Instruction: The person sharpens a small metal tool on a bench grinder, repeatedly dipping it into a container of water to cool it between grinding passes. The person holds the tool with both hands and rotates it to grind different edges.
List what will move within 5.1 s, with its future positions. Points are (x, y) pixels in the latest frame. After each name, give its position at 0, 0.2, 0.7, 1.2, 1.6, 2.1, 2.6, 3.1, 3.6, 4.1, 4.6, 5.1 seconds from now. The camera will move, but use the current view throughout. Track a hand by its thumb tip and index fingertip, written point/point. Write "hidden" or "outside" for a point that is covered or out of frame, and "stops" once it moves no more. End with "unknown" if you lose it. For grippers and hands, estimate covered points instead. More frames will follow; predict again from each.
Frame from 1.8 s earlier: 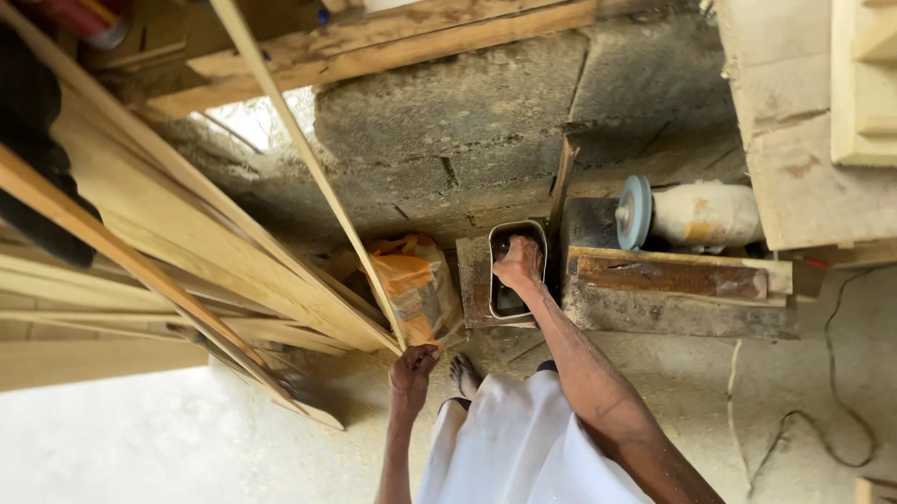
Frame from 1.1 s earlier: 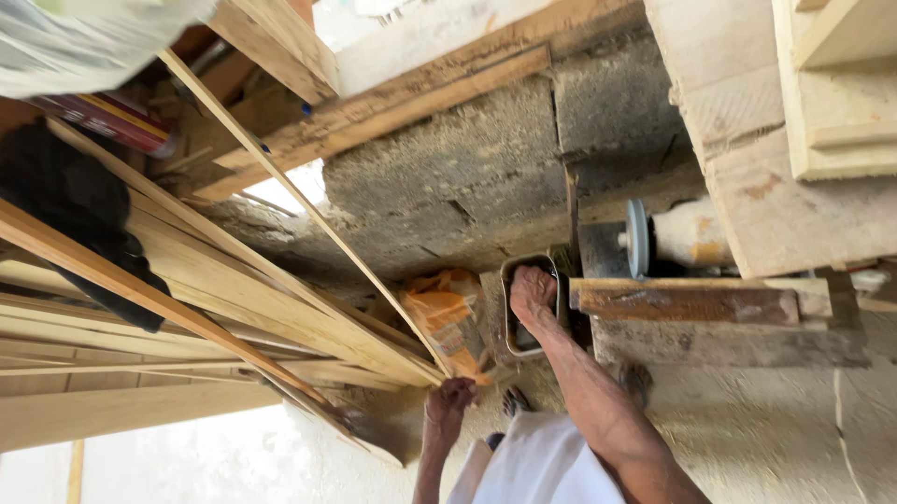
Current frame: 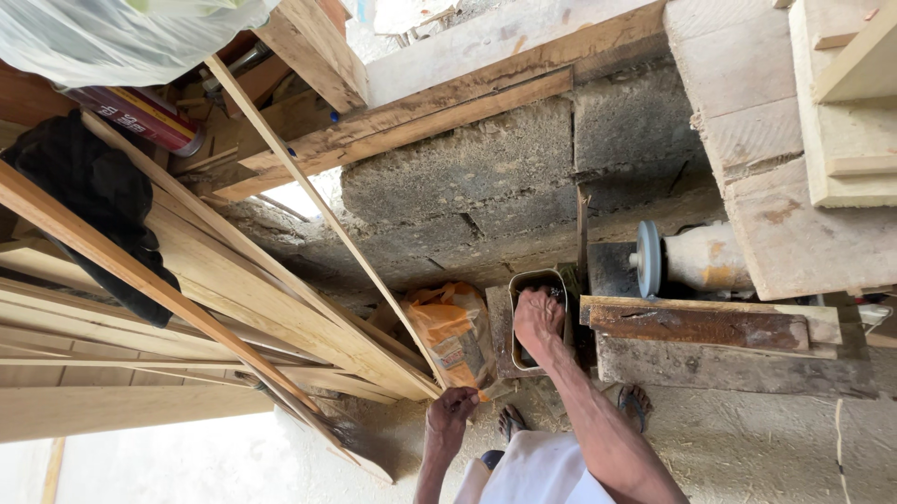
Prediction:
small slotted metal blade: hidden (515, 301) (525, 345) (523, 350) (510, 346) (509, 340) (516, 332) (540, 327) (544, 336) (548, 346) (640, 323) (665, 312)
left hand: (476, 396)/(474, 392) (478, 356)/(477, 351) (517, 348)/(516, 331) (504, 353)/(510, 340) (482, 351)/(484, 331) (482, 346)/(477, 320) (493, 345)/(475, 317) (498, 361)/(486, 335) (485, 371)/(484, 353) (532, 346)/(531, 328) (615, 326)/(611, 311) (633, 309)/(626, 307)
right hand: (524, 300)/(527, 302) (520, 300)/(523, 300) (529, 333)/(527, 336) (542, 343)/(536, 334) (537, 341)/(534, 329) (536, 336)/(533, 322) (540, 327)/(536, 314) (538, 312)/(535, 304) (539, 313)/(536, 299) (552, 325)/(547, 335) (677, 330)/(681, 324) (697, 313)/(713, 314)

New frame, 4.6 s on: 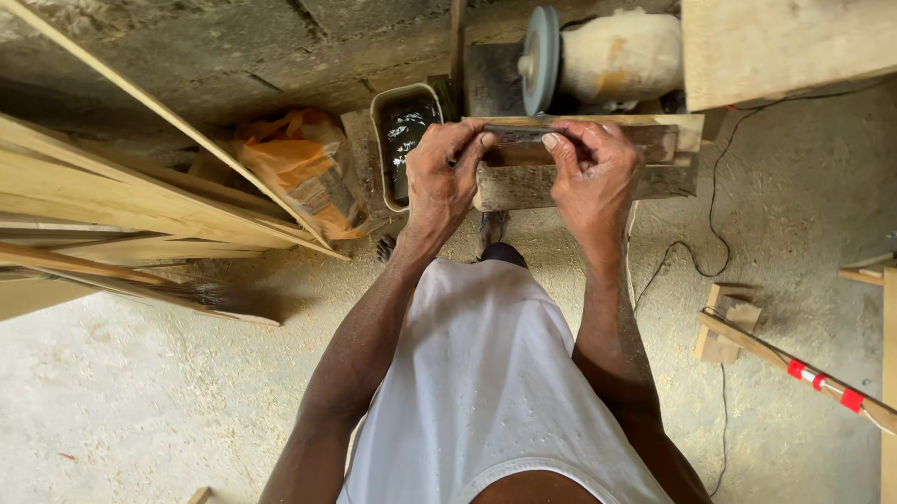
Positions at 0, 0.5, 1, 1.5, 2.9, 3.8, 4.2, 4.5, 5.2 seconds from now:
small slotted metal blade: (516, 133) (538, 118) (530, 117) (539, 119) (520, 114) (568, 117) (534, 117) (505, 112) (508, 122)
left hand: (489, 138)/(485, 120) (507, 116)/(498, 115) (496, 110)/(487, 112) (496, 113)/(493, 112) (476, 110)/(471, 107) (528, 111)/(521, 107) (492, 114)/(486, 111) (471, 108)/(462, 109) (485, 175)/(478, 163)
right hand: (552, 138)/(555, 130) (568, 117)/(582, 117) (565, 117)/(571, 122) (574, 121)/(581, 128) (554, 114)/(562, 123) (606, 120)/(607, 125) (569, 113)/(582, 122) (545, 116)/(555, 123) (532, 113)/(521, 90)

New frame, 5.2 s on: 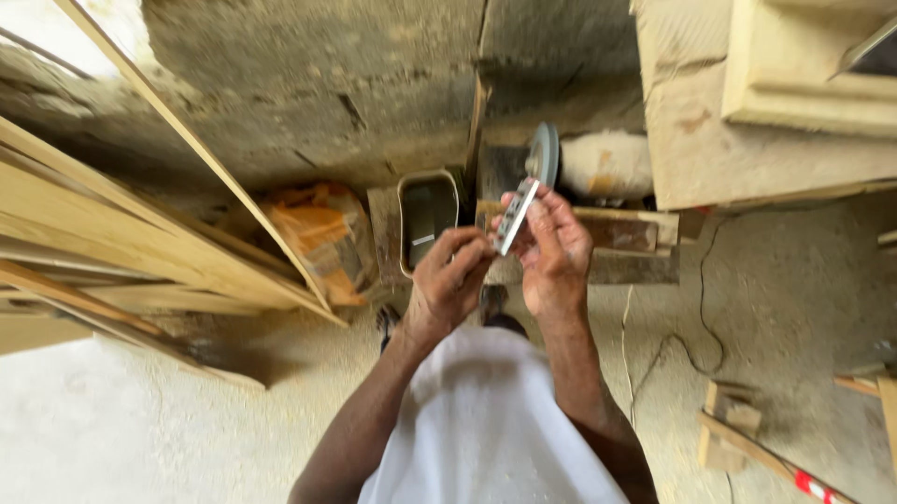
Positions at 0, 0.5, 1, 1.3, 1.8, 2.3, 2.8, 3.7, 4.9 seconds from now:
small slotted metal blade: (516, 216) (449, 253) (439, 245) (452, 257) (450, 259) (438, 250) (414, 253) (366, 224) (360, 114)
left hand: (494, 256)/(489, 246) (443, 236)/(445, 232) (419, 240)/(419, 223) (422, 247)/(415, 222) (419, 255)/(409, 229) (414, 249)/(410, 229) (403, 243)/(405, 224) (358, 217)/(358, 189) (350, 103)/(356, 68)
right hand: (536, 210)/(527, 191) (459, 241)/(451, 233) (469, 255)/(465, 244) (478, 265)/(479, 249) (484, 261)/(486, 251) (467, 265)/(466, 254) (422, 286)/(427, 271) (367, 269)/(374, 261) (359, 179)/(371, 167)

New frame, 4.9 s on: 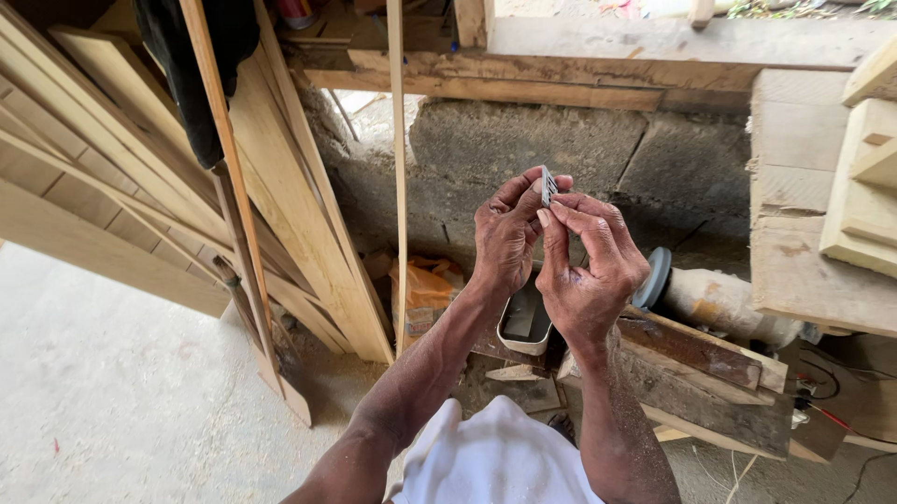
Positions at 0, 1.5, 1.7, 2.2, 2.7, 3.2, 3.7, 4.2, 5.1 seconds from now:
small slotted metal blade: (547, 186) (539, 262) (528, 282) (562, 323) (599, 369) (641, 421) outside outside (852, 469)
left hand: (536, 185)/(545, 169) (527, 309)/(536, 305) (484, 335)/(488, 328) (454, 339)/(458, 334) (461, 318)/(461, 309) (543, 397)/(548, 390) outside outside outside
right hand: (542, 211)/(554, 204) (546, 249)/(543, 247) (528, 287)/(528, 279) (533, 303)/(529, 303) (520, 313)/(523, 298) (637, 441)/(645, 417) outside outside (855, 438)/(849, 448)

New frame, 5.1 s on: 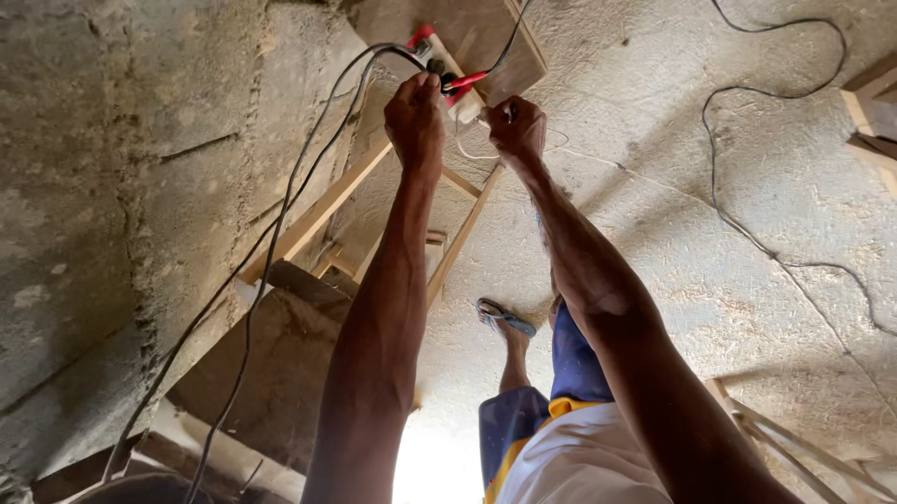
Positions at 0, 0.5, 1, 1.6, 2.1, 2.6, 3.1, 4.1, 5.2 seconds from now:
small slotted metal blade: (507, 113) (508, 108) (498, 103) (494, 102) (573, 212) (548, 433) outside outside outside
black power plug with cord: (433, 70) (428, 67) (413, 58) (402, 51) hidden hidden hidden hidden hidden
left hand: outside/(443, 16) outside/(421, 3) outside outside (468, 166)/(464, 149) (456, 487)/(452, 458) outside (202, 495)/(211, 494) unknown
right hand: (465, 78)/(478, 94) (459, 76)/(474, 90) (457, 77)/(472, 90) (459, 66)/(471, 83) (547, 192)/(553, 171) (497, 418)/(498, 413) outside outside outside

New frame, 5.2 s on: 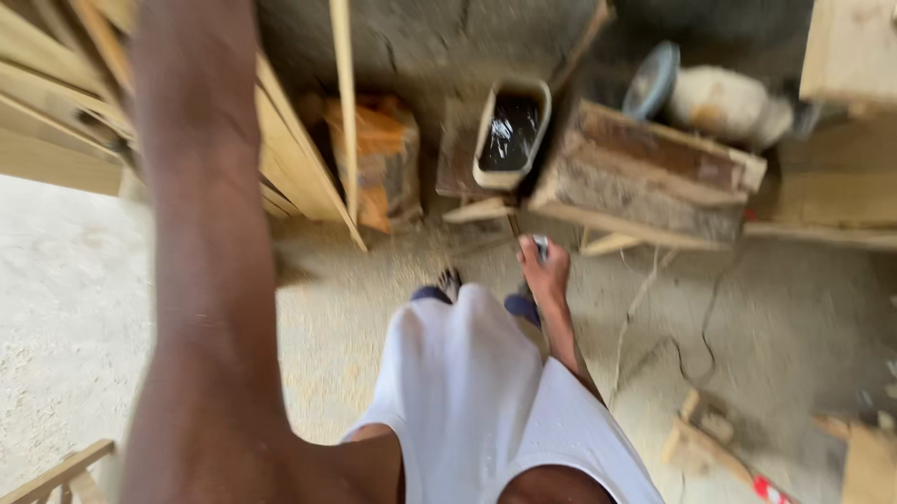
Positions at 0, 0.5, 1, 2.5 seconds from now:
small slotted metal blade: (541, 248) (526, 183) (511, 216) hidden
cream plastic water container: (512, 132) (519, 138) (526, 153) (464, 313)
right hand: (520, 226)/(519, 236) (511, 128)/(494, 161) (511, 160)/(507, 169) (470, 333)/(479, 341)

